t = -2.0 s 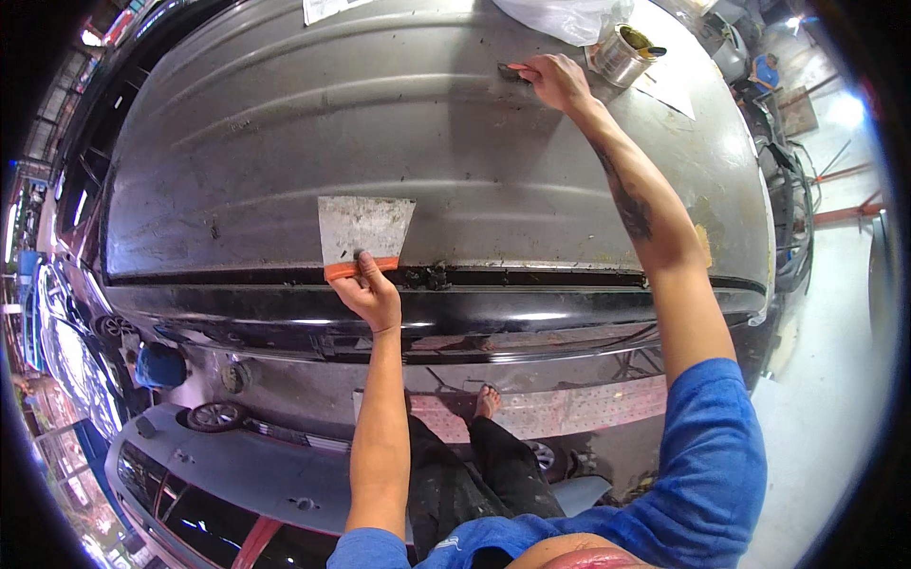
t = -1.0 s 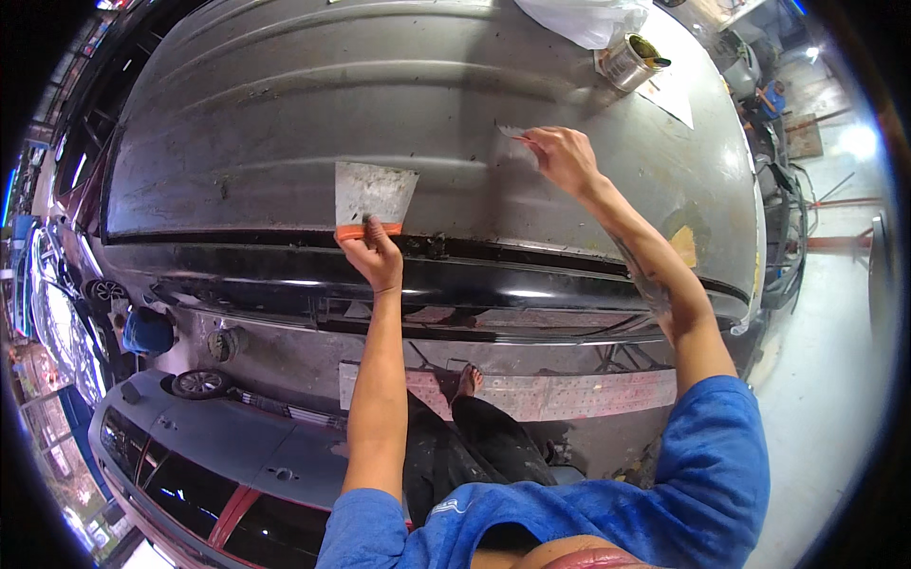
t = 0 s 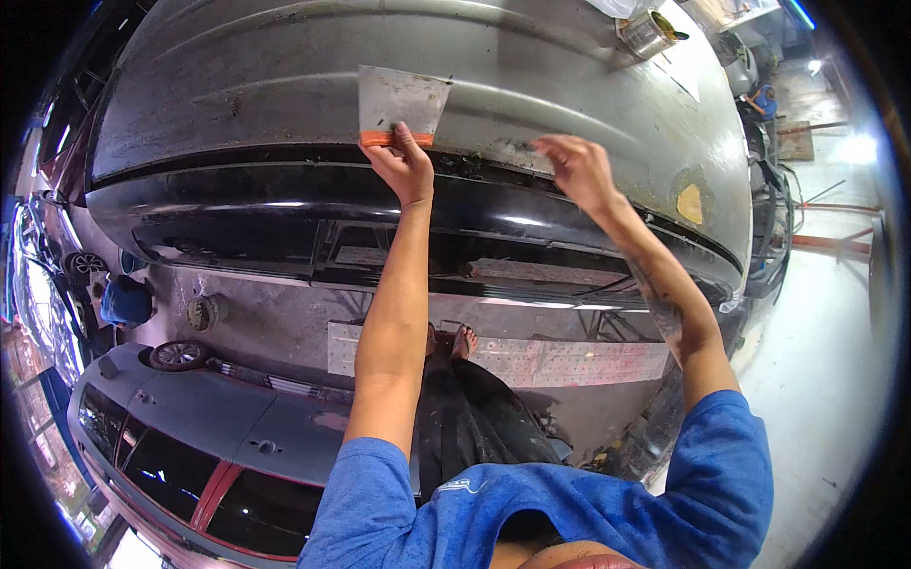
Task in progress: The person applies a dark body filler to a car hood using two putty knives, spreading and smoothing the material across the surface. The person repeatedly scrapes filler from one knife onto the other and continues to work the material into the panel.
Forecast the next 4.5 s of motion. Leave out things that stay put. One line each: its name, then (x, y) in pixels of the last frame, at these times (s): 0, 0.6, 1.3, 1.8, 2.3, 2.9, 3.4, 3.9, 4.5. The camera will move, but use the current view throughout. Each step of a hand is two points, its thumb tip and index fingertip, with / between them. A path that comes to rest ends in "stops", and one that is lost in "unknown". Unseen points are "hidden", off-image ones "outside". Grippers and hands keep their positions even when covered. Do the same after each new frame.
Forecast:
wide putty knife with orange handle: (401, 107) (311, 128) (304, 132) (303, 133) (308, 136) (309, 142) stops
wide putty knife with orange handle: (524, 151) (567, 144) (555, 159) (553, 160) (527, 152) (510, 148) (468, 135) (492, 144) (473, 135)
left hand: (402, 123)/(374, 124) (308, 140)/(291, 148) (308, 142)/(284, 152) (309, 141)/(285, 151) (314, 140)/(292, 149) (316, 140)/(289, 149) stops
right hand: (554, 143)/(542, 135) (564, 114)/(572, 114) (542, 151)/(545, 116) (529, 147)/(529, 111) (511, 144)/(514, 109) (473, 132)/(478, 100) (455, 128)/(457, 97) (457, 130)/(460, 99) (463, 125)/(470, 95)

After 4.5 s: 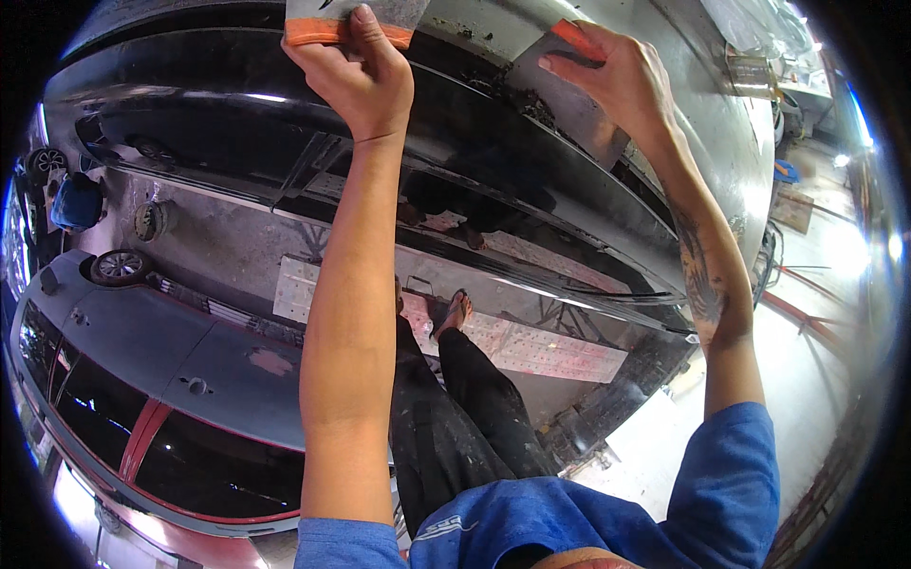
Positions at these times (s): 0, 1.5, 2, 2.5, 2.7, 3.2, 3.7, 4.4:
wide putty knife with orange handle: (353, 16) (404, 60) (337, 43) (328, 32) (325, 13) outside (319, 114) outside
wide putty knife with orange handle: (569, 88) (515, 47) (478, 39) (432, 24) (431, 20) outside (450, 32) (489, 18)
left hand: (370, 9)/(317, 11) (393, 37)/(396, 44) (321, 20)/(324, 31) (311, 5)/(325, 16) outside outside (291, 124)/(279, 122) outside
right hand: (566, 71)/(584, 41) (511, 44)/(534, 29) (459, 17)/(493, 7) outside outside outside (422, 5)/outside outside

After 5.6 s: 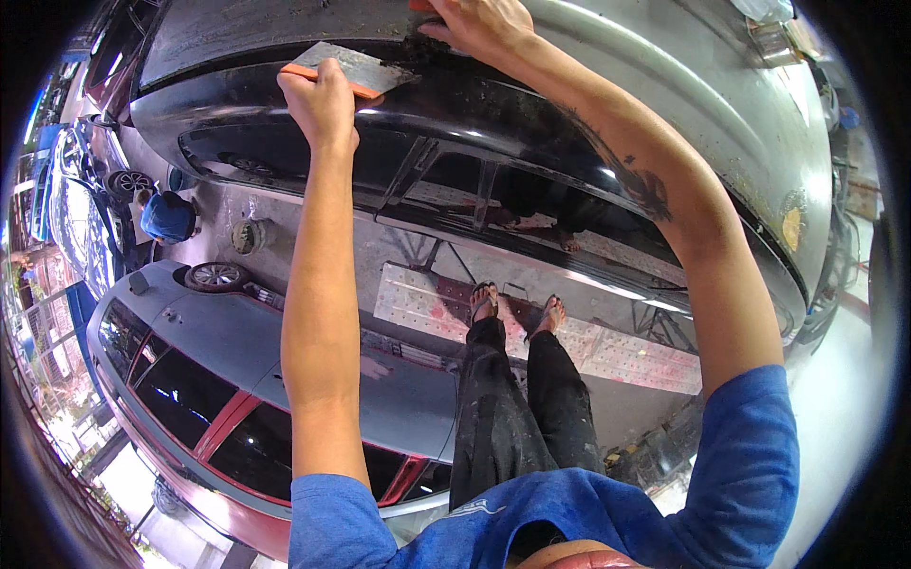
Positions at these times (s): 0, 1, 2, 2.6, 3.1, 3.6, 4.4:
wide putty knife with orange handle: (349, 71) (375, 48) (533, 14) outside (606, 1) outside (725, 86)
wide putty knife with orange handle: (434, 31) (455, 37) (725, 15) hidden hidden hidden (814, 141)
left hand: (328, 63)/(319, 70) (356, 34)/(359, 39) (530, 20)/(508, 20) outside (603, 7)/(575, 8) (607, 3)/(585, 4) (703, 72)/(689, 59)
right hand: (426, 25)/(443, 1) (418, 13)/(437, 5) outside unknown

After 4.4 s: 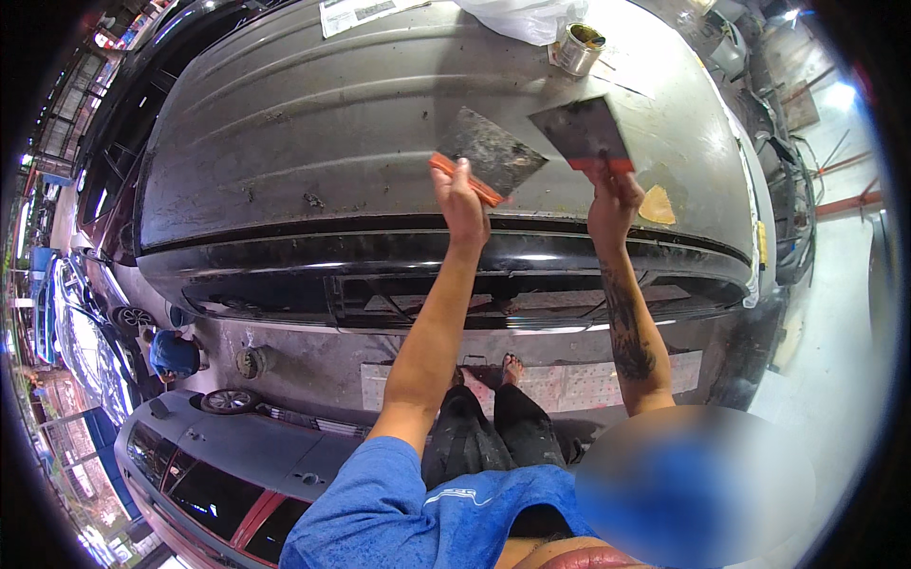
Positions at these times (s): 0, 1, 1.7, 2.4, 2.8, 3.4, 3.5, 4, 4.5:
wide putty knife with orange handle: (487, 154) (509, 162) (558, 187) (431, 171) (445, 184) (453, 189) (455, 187) (461, 189) (389, 390)
wide putty knife with orange handle: (585, 134) (581, 203) (590, 193) (585, 67) outside outside outside (337, 130) (363, 150)
left hand: (459, 160)/(453, 153) (506, 181)/(497, 176) (555, 207)/(558, 192) (422, 175)/(417, 184) (426, 187)/(422, 187) (435, 194)/(432, 196) (437, 193)/(432, 195) (445, 198)/(446, 195) (375, 399)/(377, 391)
right hand: (598, 161)/(597, 149) (599, 210)/(596, 211) (604, 195)/(601, 182) (600, 80)/(603, 72) outside outside outside (334, 121)/(321, 111) (373, 157)/(361, 139)

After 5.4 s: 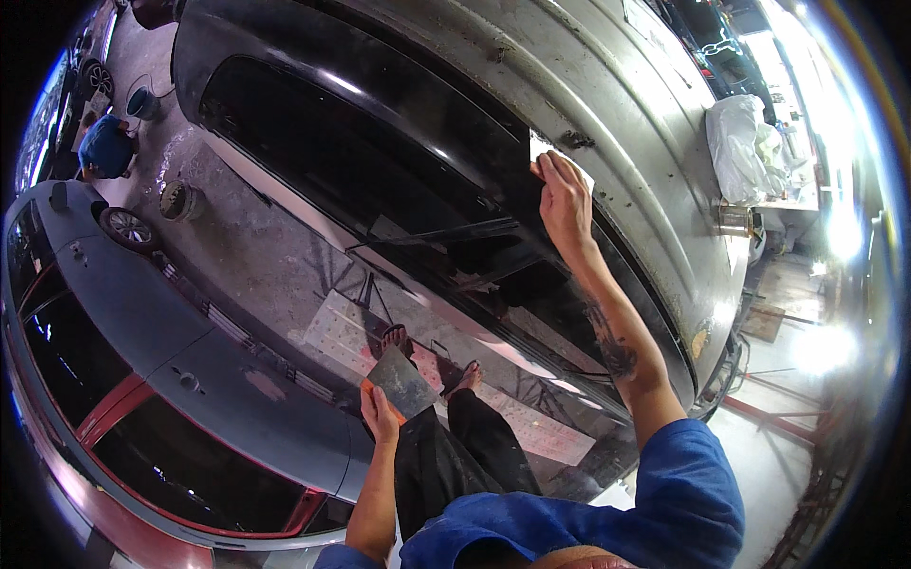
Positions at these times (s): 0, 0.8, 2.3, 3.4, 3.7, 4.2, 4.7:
wide putty knife with orange handle: (399, 384) (379, 401) (321, 426) (305, 431) (304, 433) (306, 447) (311, 463)
wide putty knife with orange handle: (558, 158) (524, 104) (457, 70) (408, 5) outside outside outside
left hand: (376, 387)/(379, 380) (356, 404)/(353, 395) (296, 438)/(293, 427) (282, 442)/(280, 432) (282, 447)/(280, 440) (284, 461)/(280, 455) (295, 473)/(290, 468)
right hand: (552, 170)/(546, 146) (507, 114)/(504, 105) (430, 70)/(430, 67) (371, 9)/(375, 12) (368, 4)/(363, 1) outside outside

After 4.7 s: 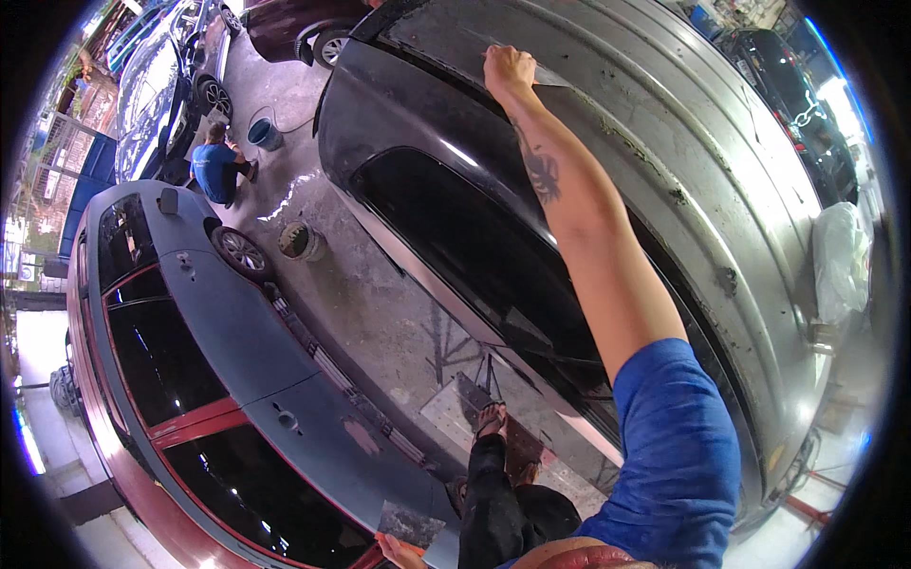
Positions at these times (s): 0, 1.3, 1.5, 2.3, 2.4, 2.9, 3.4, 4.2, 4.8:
wide putty knife with orange handle: (408, 528) (419, 491) (436, 479) (570, 253) (572, 199) (521, 122) (539, 105) (553, 125) (548, 132)
wide putty knife with orange handle: (520, 65) (669, 205) (688, 209) (724, 286) (723, 243) (688, 192) (689, 206) (689, 216) (712, 220)
left hand: (391, 534)/(384, 527) (392, 494)/(389, 480) (408, 482)/(405, 468) (564, 268)/(544, 251) (574, 210)/(559, 199) (546, 136)/(532, 128) (563, 122)/(552, 115) (573, 142)/(556, 135) (568, 145)/(544, 133)
right hand: (477, 65)/(476, 63) (650, 204)/(646, 195) (672, 214)/(667, 201) (717, 294)/(714, 273) (723, 264)/(717, 242) (696, 215)/(680, 189) (708, 230)/(692, 204) (706, 235)/(692, 213) (713, 226)/(707, 208)

